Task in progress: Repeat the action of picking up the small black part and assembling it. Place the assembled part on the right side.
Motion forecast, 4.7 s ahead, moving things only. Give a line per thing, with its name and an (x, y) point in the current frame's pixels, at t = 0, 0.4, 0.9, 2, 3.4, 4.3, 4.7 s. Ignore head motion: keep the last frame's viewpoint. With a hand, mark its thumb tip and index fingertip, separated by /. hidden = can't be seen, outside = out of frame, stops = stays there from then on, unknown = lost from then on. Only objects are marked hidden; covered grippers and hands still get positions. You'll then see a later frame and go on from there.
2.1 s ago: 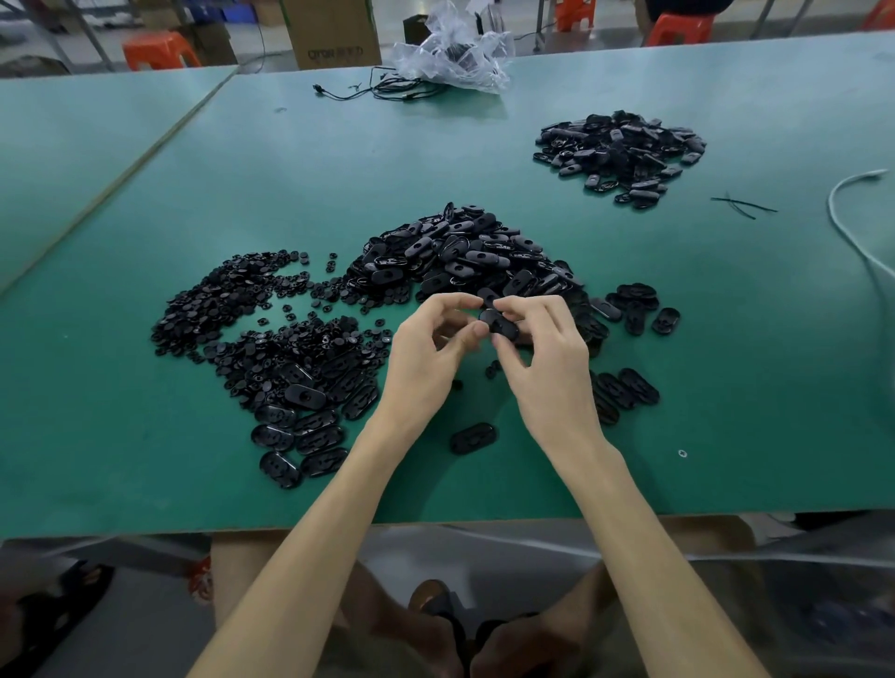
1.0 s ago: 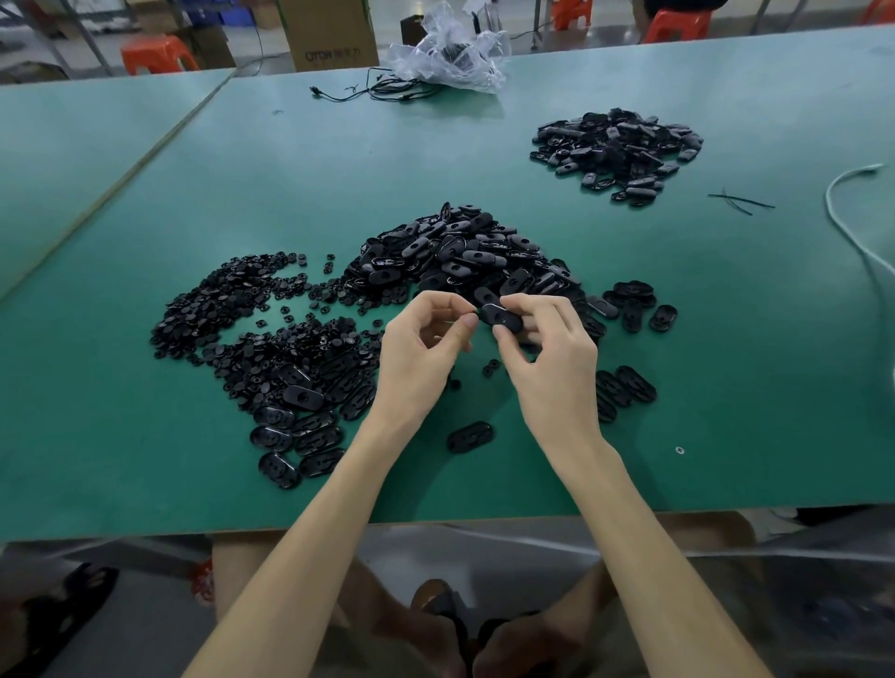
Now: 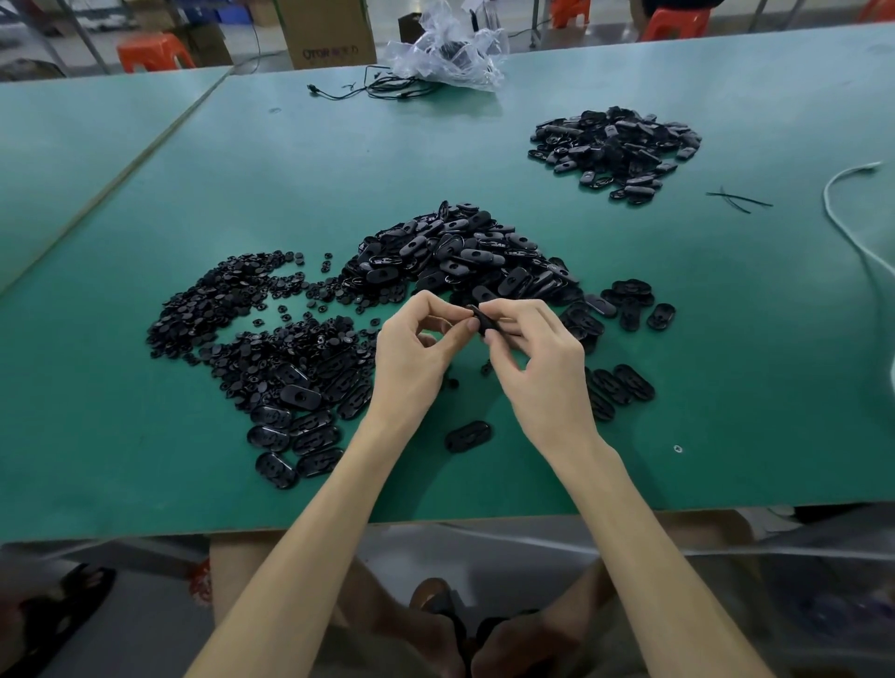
left hand: (474, 321)/(466, 325) (476, 322)/(472, 307) (477, 328)/(473, 303) (488, 336)/(478, 314) (481, 334)/(488, 317) (479, 331)/(482, 316) (462, 320)/(475, 298)
right hand: (494, 333)/(485, 308) (498, 328)/(490, 304) (494, 330)/(489, 311) (498, 318)/(494, 314) (503, 323)/(493, 311) (500, 334)/(479, 334) (540, 316)/(536, 275)

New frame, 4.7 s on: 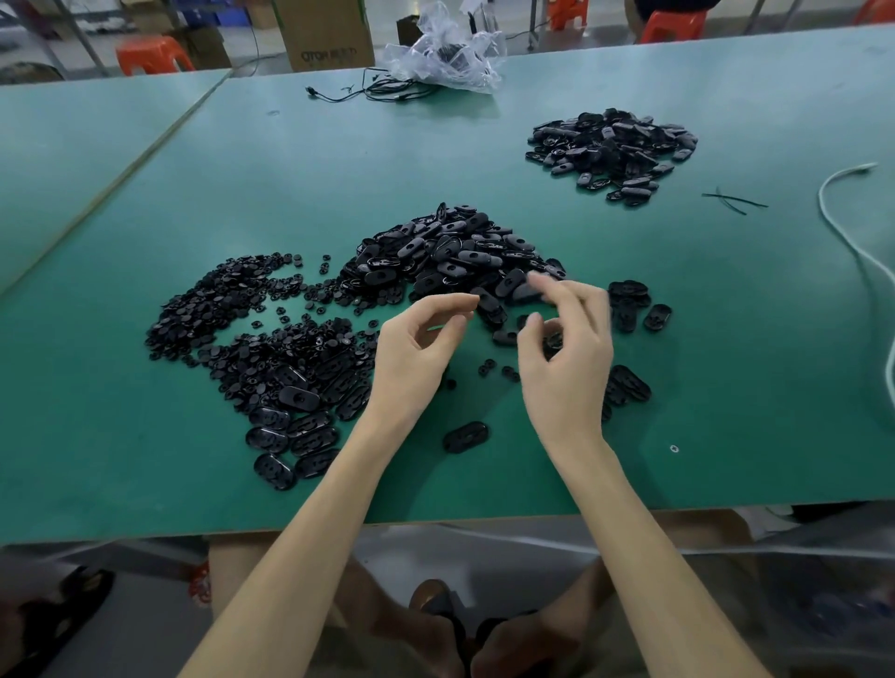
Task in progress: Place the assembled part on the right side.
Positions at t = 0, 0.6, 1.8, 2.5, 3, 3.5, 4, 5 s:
black oval plastic shell: (508, 337) (508, 337) (500, 316) (494, 320) (493, 315) (495, 314) (493, 317) (483, 316)
left hand: (460, 321)/(472, 298) (411, 337)/(440, 306) (451, 315)/(454, 325) (472, 321)/(468, 316) (463, 314)/(466, 304) (457, 312)/(457, 304) (464, 314)/(464, 309) (479, 328)/(473, 324)
right hand: (536, 317)/(532, 276) (553, 325)/(583, 280) (512, 318)/(511, 324) (498, 329)/(502, 308) (494, 325)/(501, 307) (492, 328)/(503, 308) (488, 330)/(500, 312) (489, 328)/(487, 310)

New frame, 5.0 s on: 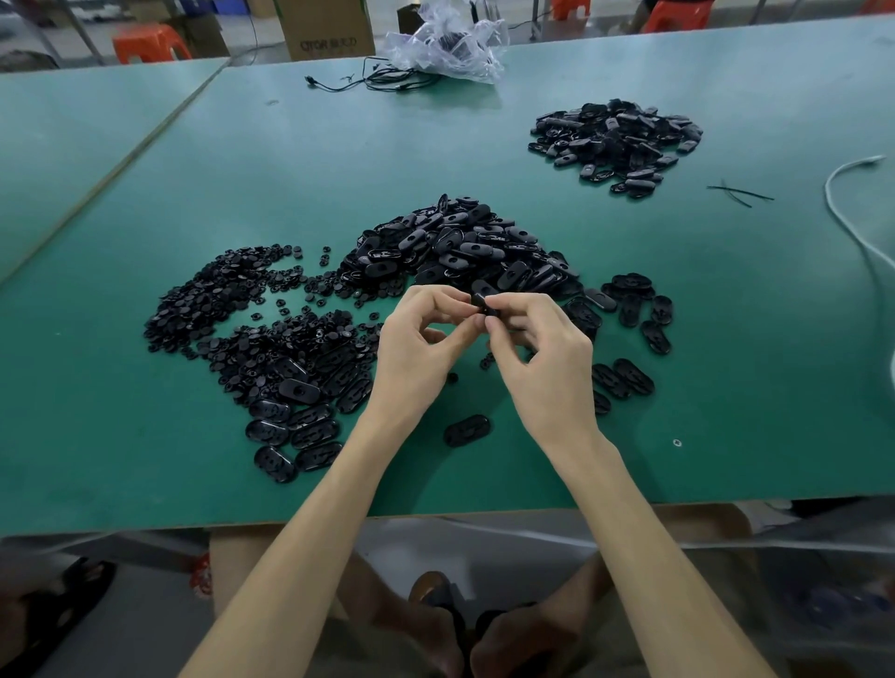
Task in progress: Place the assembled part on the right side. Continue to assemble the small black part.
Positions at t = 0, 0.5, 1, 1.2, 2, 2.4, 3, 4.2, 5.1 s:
black oval plastic shell: (485, 308) (481, 306) (485, 319) (489, 318) (473, 319) (469, 321) (480, 314) hidden hidden
black oval plastic shell: hidden hidden hidden hidden hidden hidden hidden (526, 324) (515, 309)
left hand: (481, 321)/(475, 316) (482, 319)/(465, 291) (495, 330)/(485, 323) (493, 327)/(491, 320) (475, 329)/(483, 320) (470, 332)/(478, 322) (482, 322)/(484, 315) (439, 322)/(460, 302) (507, 356)/(494, 350)
right hand: (492, 320)/(490, 302) (495, 318)/(487, 300) (514, 312)/(493, 305) (517, 312)/(497, 302) (499, 320)/(488, 309) (494, 322)/(486, 312) (512, 314)/(488, 311) (574, 315)/(636, 265) (532, 309)/(523, 297)

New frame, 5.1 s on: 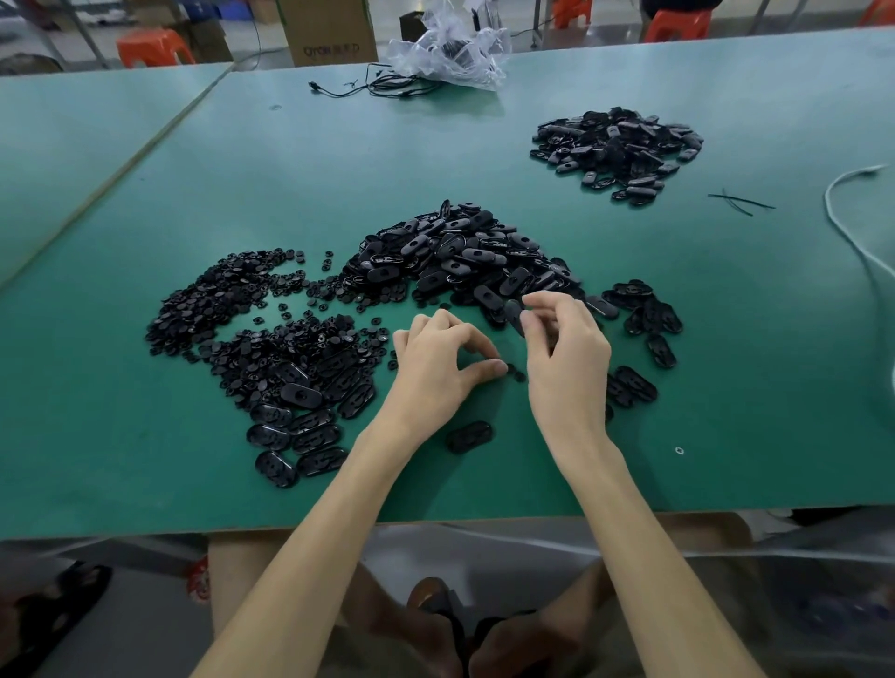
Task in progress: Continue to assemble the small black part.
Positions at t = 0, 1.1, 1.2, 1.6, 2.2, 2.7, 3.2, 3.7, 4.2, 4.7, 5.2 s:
black oval plastic shell: (516, 316) (485, 318) (486, 317) (486, 316) (485, 320) (487, 326) (510, 318) (492, 318) (493, 319) (491, 320) (478, 313)
left hand: (508, 362)/(495, 357) (464, 308)/(468, 309) (463, 311)/(468, 306) (470, 317)/(470, 313) (471, 318)/(470, 306) (474, 322)/(468, 305) (479, 324)/(472, 319) (478, 323)/(477, 315) (486, 329)/(479, 325) (482, 326)/(476, 325) (476, 320)/(463, 310)
right hand: (533, 316)/(525, 303) (494, 331)/(489, 305) (494, 331)/(488, 305) (490, 334)/(488, 307) (494, 336)/(486, 294) (484, 338)/(483, 309) (510, 321)/(518, 296) (507, 323)/(501, 310) (500, 328)/(496, 315) (499, 328)/(495, 316) (492, 334)/(491, 318)

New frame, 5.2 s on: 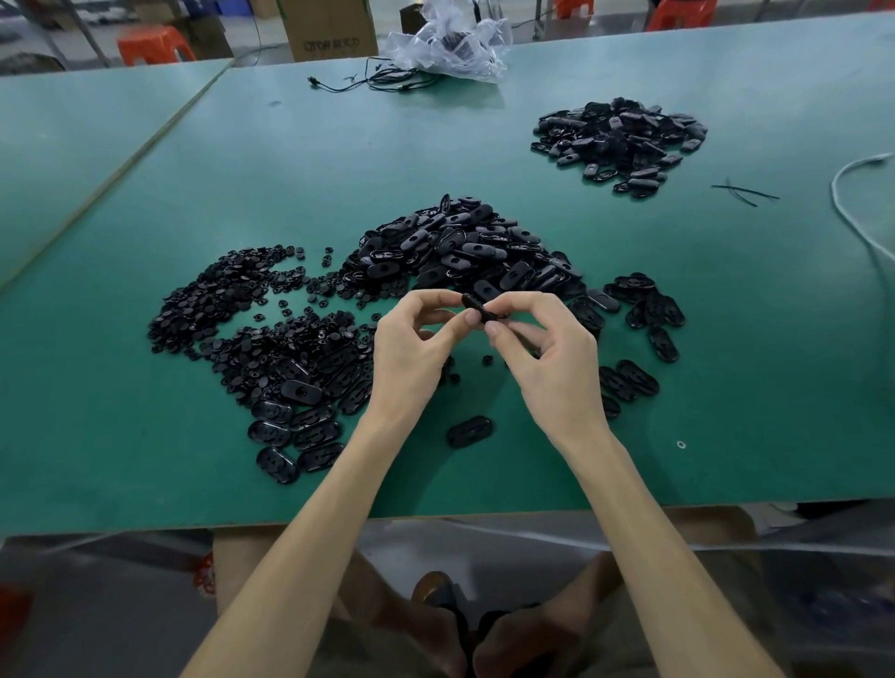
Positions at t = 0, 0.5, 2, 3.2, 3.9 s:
black oval plastic shell: (478, 308) (480, 307) (484, 327) hidden hidden
black oval plastic shell: (470, 431) (470, 431) (470, 431) (470, 431) (479, 381)
left hand: (476, 315)/(463, 305) (480, 315)/(465, 307) (485, 328)/(489, 309) (454, 317)/(474, 300) (446, 310)/(467, 297)
right hand: (493, 328)/(492, 312) (494, 326)/(497, 315) (506, 326)/(491, 320) (502, 328)/(494, 320) (457, 397)/(478, 387)

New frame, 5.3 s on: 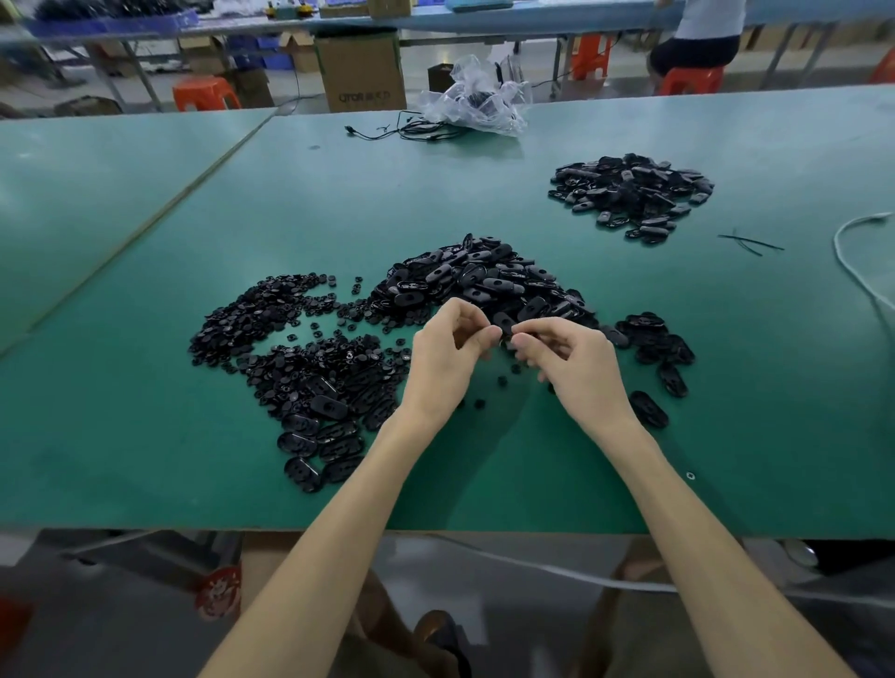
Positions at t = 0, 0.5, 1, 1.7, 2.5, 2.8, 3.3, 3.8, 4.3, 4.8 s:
left hand: (495, 334)/(484, 333) (484, 328)/(485, 320) (485, 335)/(483, 319) (483, 329)/(485, 318) (491, 341)/(490, 334) (492, 339)/(489, 328) (492, 342)/(488, 332) (501, 344)/(491, 325) (509, 347)/(503, 343) (509, 348)/(508, 346)
right hand: (514, 339)/(512, 333) (528, 330)/(514, 338) (528, 334)/(514, 331) (525, 338)/(514, 327) (505, 355)/(507, 353) (508, 351)/(509, 354) (506, 355)/(508, 357) (511, 352)/(508, 356) (520, 344)/(514, 342) (522, 341)/(515, 340)

